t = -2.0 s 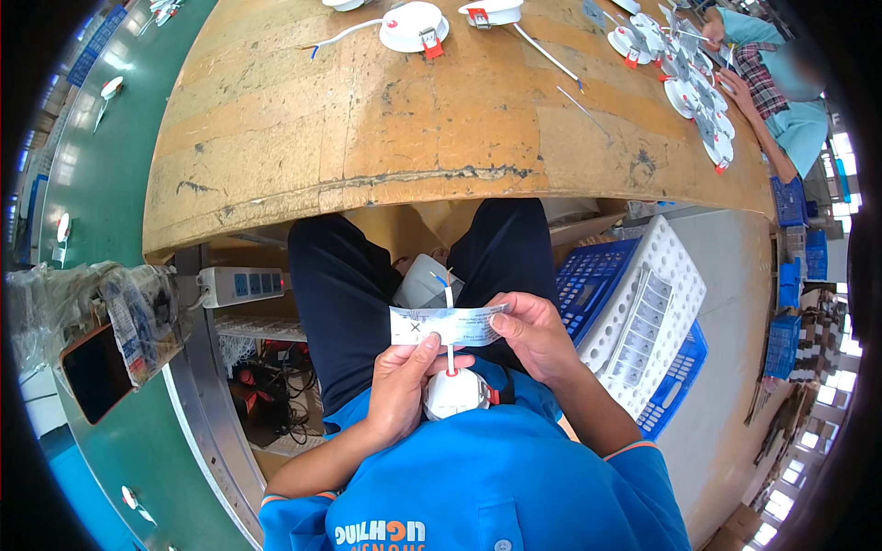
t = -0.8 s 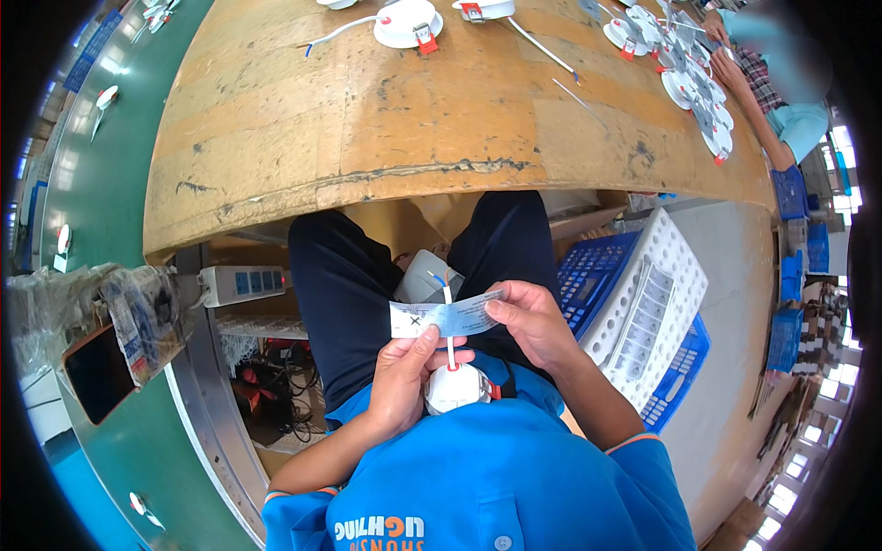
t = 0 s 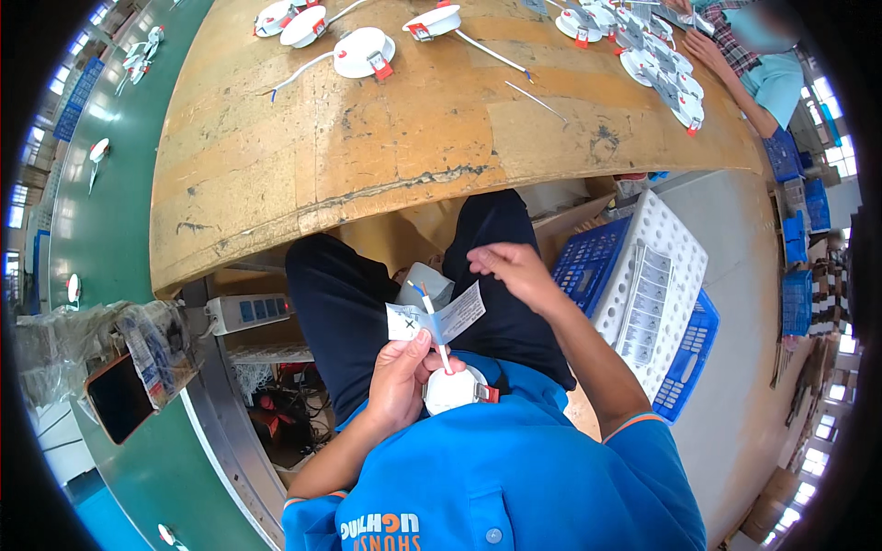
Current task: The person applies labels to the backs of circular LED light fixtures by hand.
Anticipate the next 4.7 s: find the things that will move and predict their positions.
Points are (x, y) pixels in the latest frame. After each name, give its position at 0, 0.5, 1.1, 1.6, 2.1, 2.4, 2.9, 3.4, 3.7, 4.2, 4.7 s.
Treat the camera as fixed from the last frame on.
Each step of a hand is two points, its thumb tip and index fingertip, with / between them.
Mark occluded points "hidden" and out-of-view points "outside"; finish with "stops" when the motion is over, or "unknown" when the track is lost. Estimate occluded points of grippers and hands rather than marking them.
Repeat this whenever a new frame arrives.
round white LED downlight with red clips: (455, 390) (456, 395) (448, 386) (448, 375) stops
silver printed label: (436, 320) (452, 319) (464, 353) (440, 338) (435, 316) stops
left hand: (422, 332)/(440, 346) (433, 339)/(456, 356) (430, 349)/(434, 329) (416, 344)/(419, 330) stops
right hand: (478, 255)/(471, 261) (445, 292)/(428, 280) (451, 303)/(451, 294) (487, 365)/(483, 337) (466, 315)/(468, 311) (466, 311)/(468, 307) (465, 312)/(466, 306) (463, 312)/(467, 307) (463, 313)/(466, 306) (462, 312)/(466, 303) (471, 285)/(464, 276)

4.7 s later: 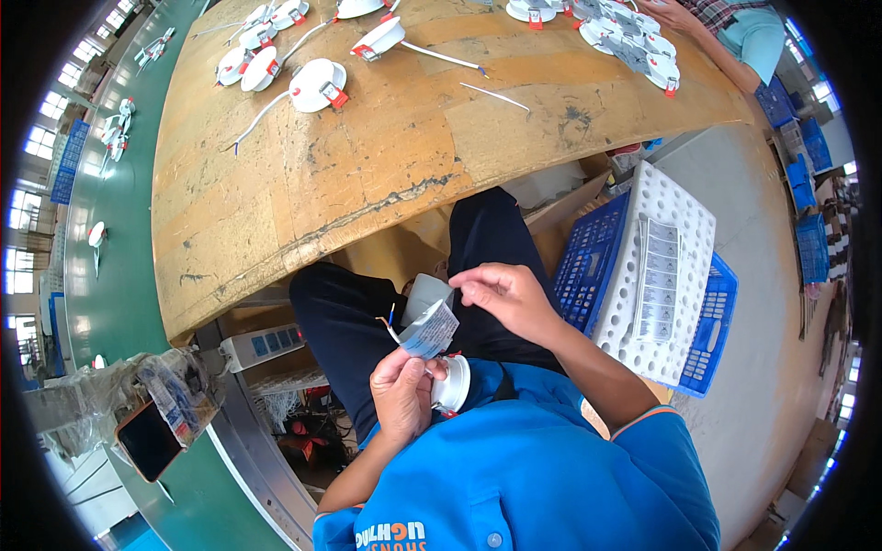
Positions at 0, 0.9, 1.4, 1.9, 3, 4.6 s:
round white LED downlight with red clips: (449, 383) (455, 384) (417, 349) (446, 376) (454, 391) hidden
silver printed label: (429, 331) (436, 333) (375, 309) (410, 288) (404, 311) (396, 324)
left hand: (416, 360)/(424, 345) (426, 368)/(420, 367) (404, 343)/(388, 350) (392, 337)/(352, 291) (435, 324)/(448, 316) (418, 327)/(422, 322)
right hand: (463, 293)/(456, 284) (446, 318)/(440, 313) (445, 332)/(441, 315) (449, 337)/(435, 337) (451, 353)/(440, 358) unknown

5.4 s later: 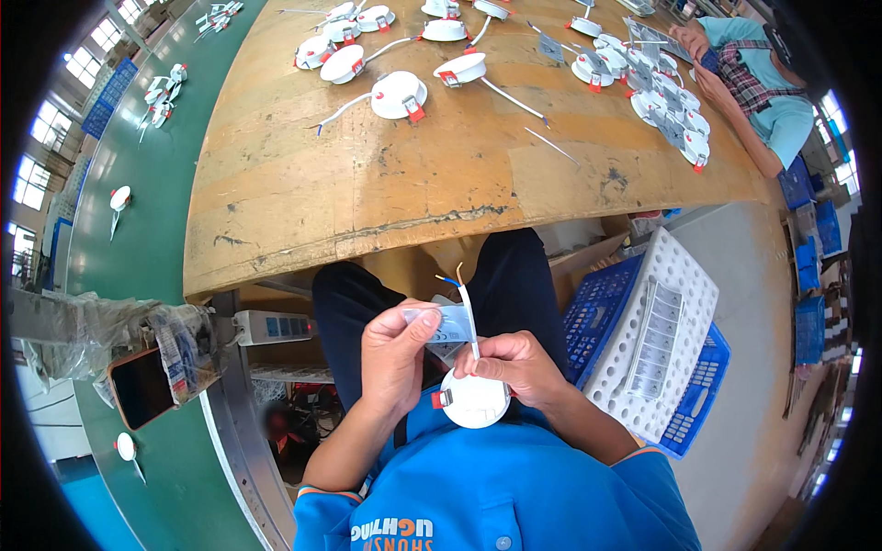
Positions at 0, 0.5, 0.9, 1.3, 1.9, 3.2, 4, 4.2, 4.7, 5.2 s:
round white LED downlight with red clips: (474, 395) (485, 387) (480, 400) (300, 408) (180, 507) stops
silver printed label: (441, 324) (461, 309) (474, 323) (223, 397) (200, 532) stops
round white LED downlight with red clips: (160, 114) (160, 114) (160, 114) (160, 114) (160, 114) (160, 114) (160, 114) (160, 114) (146, 134) (306, 20)
left hand: (432, 316)/(440, 315) (353, 288)/(368, 279) (482, 366)/(484, 362) (257, 419)/(263, 413) (337, 383)/(338, 375) (427, 343)/(412, 333) (169, 179)/(157, 183) (144, 178)/(125, 186) (148, 159)/(154, 162) (228, 46)/(238, 55)
right hand: (471, 366)/(461, 371) (490, 355)/(475, 357) (485, 368)/(484, 370) (468, 343)/(457, 328) (458, 361)/(450, 360) (507, 333)/(504, 328) (544, 193)/(542, 186) (555, 207)/(554, 202) (556, 203)/(559, 206) (546, 203)/(546, 200)

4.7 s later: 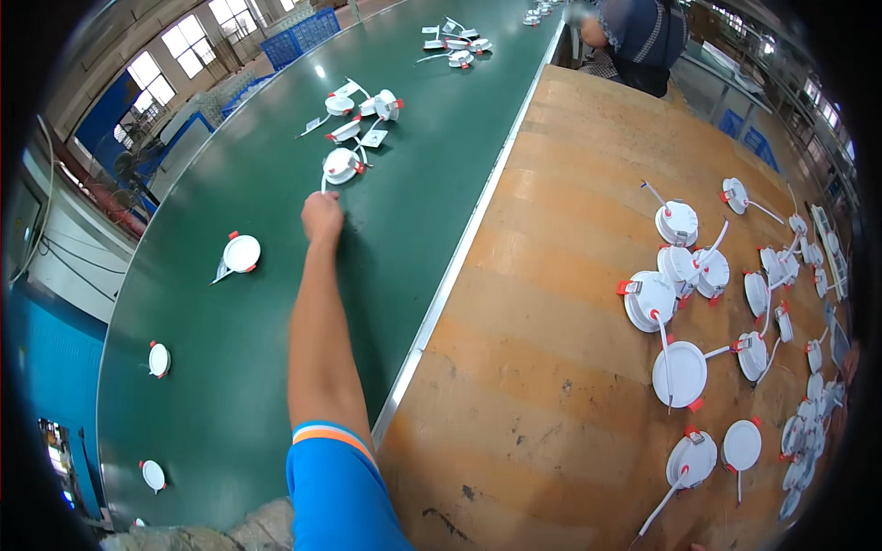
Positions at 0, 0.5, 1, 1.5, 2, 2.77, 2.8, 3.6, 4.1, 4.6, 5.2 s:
round white LED downlight with red clips: (340, 165) (641, 202) (649, 225) stops
round white LED downlight with red clips: (345, 131) (345, 131) (345, 131) (353, 159) (473, 281) (654, 452) stops
backing sheet of silver labels: (545, 549) (545, 549) (545, 549) (545, 549) (545, 549) outside outside (546, 550) outside outside outside
left hand: (329, 192)/(335, 199) (534, 160)/(534, 177) (382, 177)/(377, 166) (359, 205)/(360, 202) (439, 157)/(429, 150) outside/(533, 546) (528, 545)/(530, 536) outside (564, 549)/(562, 546) outside (552, 540)/(554, 539)
right hand: (693, 550)/(692, 545) (688, 545)/(689, 537) outside/(694, 549) (693, 546)/(696, 540) outside outside outside outside outside outside/(636, 550) (603, 541)/(606, 529)

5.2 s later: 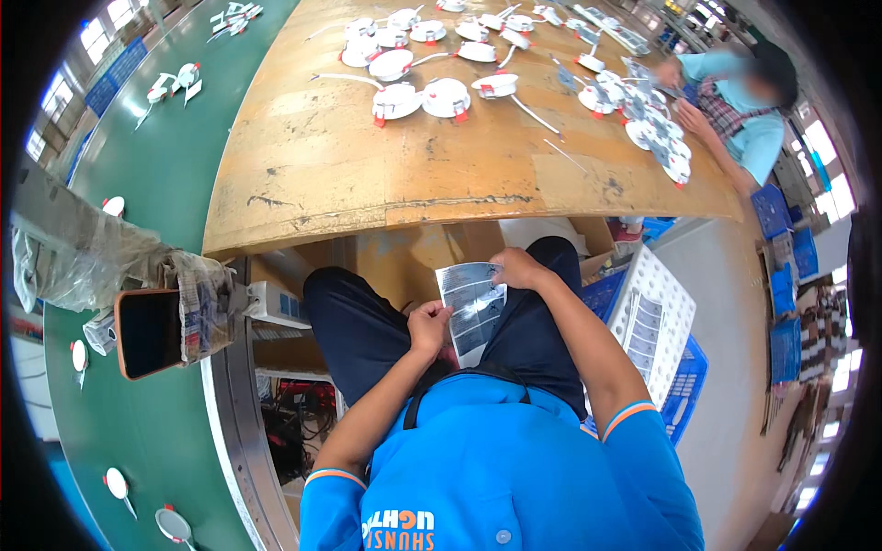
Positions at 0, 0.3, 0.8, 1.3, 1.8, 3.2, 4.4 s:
silver printed label: (470, 274) (456, 282) (463, 274) (472, 274) (552, 270) (505, 351) (487, 258)
left hand: (447, 308)/(449, 307) (449, 308)/(449, 305) (450, 309)/(451, 307) (446, 312)/(447, 308) (462, 313)/(471, 313) (460, 283)/(459, 256) (462, 270)/(462, 261)
right hand: (496, 283)/(490, 271) (477, 278)/(471, 269) (457, 300)/(458, 299) (483, 266)/(482, 263) (540, 296)/(547, 292) (529, 333)/(532, 326) (525, 282)/(533, 280)

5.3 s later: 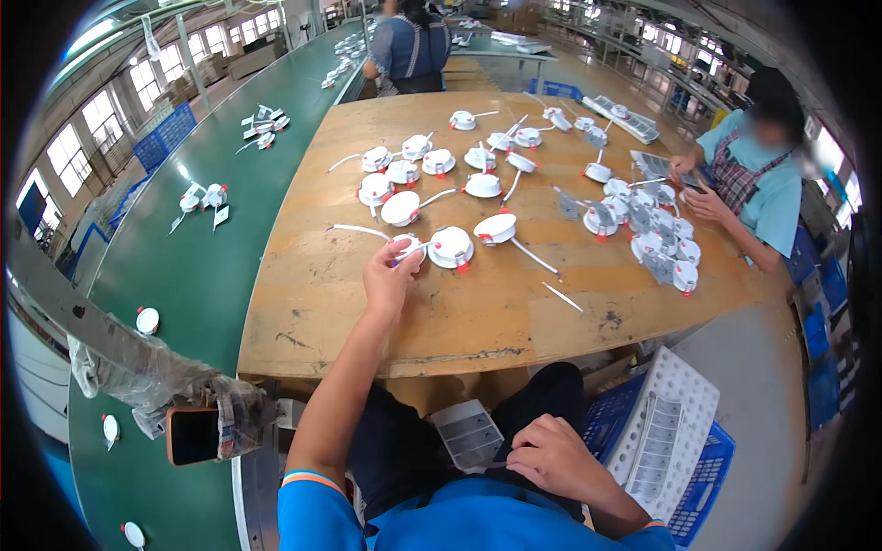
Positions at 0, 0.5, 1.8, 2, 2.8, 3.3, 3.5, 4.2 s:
silver printed label: (493, 466) (494, 478) (468, 473) (481, 463) (520, 451) (511, 435) (520, 443) (530, 436)
round white LED downlight with red clips: (451, 248) (442, 267) (467, 497) (466, 490) (489, 480) (498, 471) stops
bunch of white downlights with silver tags: (682, 275) (682, 275) (682, 275) (682, 275) (682, 275) (683, 273) (682, 254) (705, 294)
left hand: (425, 258)/(412, 242) (403, 250)/(407, 248) (467, 472)/(475, 462) (460, 474)/(471, 455) (483, 462)/(486, 463) (484, 454)/(488, 454) (483, 460)/(484, 461) (496, 455)/(504, 453)
right hand: (516, 469)/(519, 463) (520, 481)/(522, 476) (505, 465)/(503, 470) (510, 455)/(505, 458) (554, 442)/(540, 439) (680, 283)/(686, 258) (676, 275)/(682, 240) (656, 286)/(653, 290)

